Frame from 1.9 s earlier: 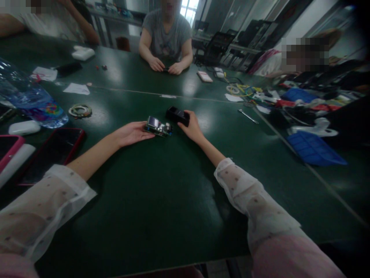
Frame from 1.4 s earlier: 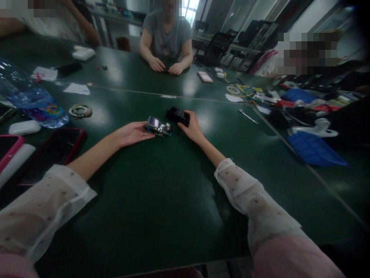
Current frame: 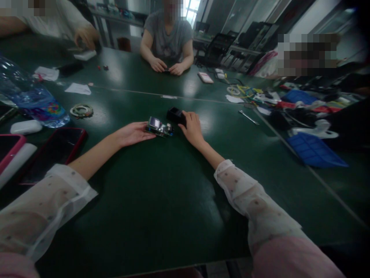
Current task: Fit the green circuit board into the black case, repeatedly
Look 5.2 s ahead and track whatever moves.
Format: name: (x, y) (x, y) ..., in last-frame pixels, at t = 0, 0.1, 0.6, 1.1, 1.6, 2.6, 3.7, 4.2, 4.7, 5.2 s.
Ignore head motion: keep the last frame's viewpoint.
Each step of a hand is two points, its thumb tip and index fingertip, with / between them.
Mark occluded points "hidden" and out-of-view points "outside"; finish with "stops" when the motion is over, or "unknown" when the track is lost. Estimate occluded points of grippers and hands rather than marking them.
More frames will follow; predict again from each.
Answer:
black plastic case: (178, 117) (178, 117) (184, 106) (163, 119) (160, 126) stops
left hand: (148, 128)/(156, 122) (148, 128)/(155, 122) (148, 127)/(155, 123) (148, 124)/(155, 123) (145, 120)/(154, 121) stops
right hand: (181, 125)/(180, 111) (181, 125)/(181, 111) (182, 115)/(191, 99) (167, 128)/(166, 109) (165, 135)/(162, 117) (162, 138)/(163, 119) stops

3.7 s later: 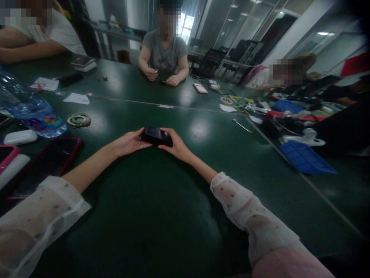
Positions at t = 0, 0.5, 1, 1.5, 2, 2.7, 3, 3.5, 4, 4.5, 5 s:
black plastic case: (157, 137) (157, 137) (157, 137) (157, 136) (156, 136) (157, 136) (158, 134) (166, 122) (176, 123) stops
left hand: (144, 130)/(151, 129) (144, 130)/(151, 129) (144, 130)/(152, 129) (144, 129)/(152, 129) (144, 129)/(151, 130) (142, 128)/(150, 129) (142, 129)/(151, 130) (145, 133)/(152, 131) (145, 136)/(153, 131) stops
right hand: (159, 147)/(160, 129) (159, 147)/(160, 129) (159, 147)/(160, 129) (159, 147)/(160, 129) (160, 146)/(160, 129) (160, 145)/(161, 129) (160, 144)/(162, 128) (167, 134)/(170, 116) (178, 132)/(181, 118) (176, 134)/(180, 120) (176, 131)/(184, 117)

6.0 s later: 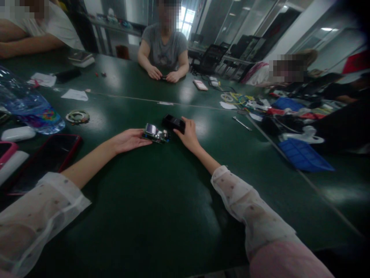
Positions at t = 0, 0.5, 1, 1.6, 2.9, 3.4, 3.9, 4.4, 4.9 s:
black plastic case: (174, 124) (174, 124) (176, 120) (162, 128) (156, 133) stops
left hand: (145, 134)/(153, 130) (145, 134)/(153, 130) (145, 134)/(153, 130) (143, 128)/(150, 128) stops
right hand: (176, 130)/(180, 117) (175, 130)/(178, 119) (176, 127)/(182, 117) (165, 138)/(169, 124) (158, 143)/(162, 130) stops

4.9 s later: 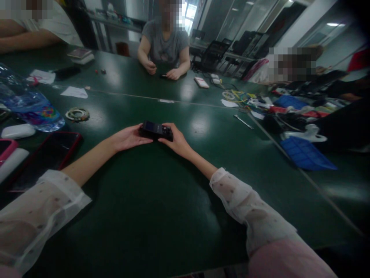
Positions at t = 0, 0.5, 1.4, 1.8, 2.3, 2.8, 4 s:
black plastic case: (156, 131) (158, 131) (169, 119) (174, 120) (176, 123) stops
right hand: (160, 140)/(162, 127) (160, 139)/(163, 127) (169, 128)/(177, 116) (175, 127)/(181, 117) (175, 130)/(183, 118) (176, 130)/(184, 117) (175, 129)/(182, 119)

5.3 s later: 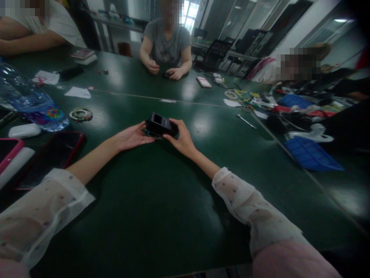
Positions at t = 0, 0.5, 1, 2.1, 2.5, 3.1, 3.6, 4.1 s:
right hand: (164, 135)/(168, 120) (162, 138)/(167, 123) (161, 142)/(164, 126) stops

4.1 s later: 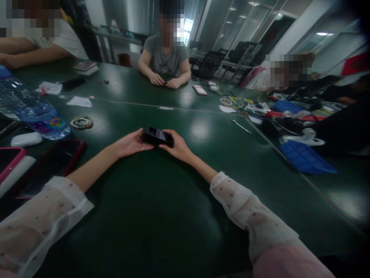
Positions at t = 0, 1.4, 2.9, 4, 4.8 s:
black plastic case: (158, 137) (178, 122) (173, 129) stops
left hand: (144, 129)/(153, 130) (147, 139)/(153, 132) stops
right hand: (160, 147)/(162, 132) (179, 130)/(187, 118) (175, 135)/(179, 123) (174, 136)/(179, 123) (175, 136)/(178, 126)

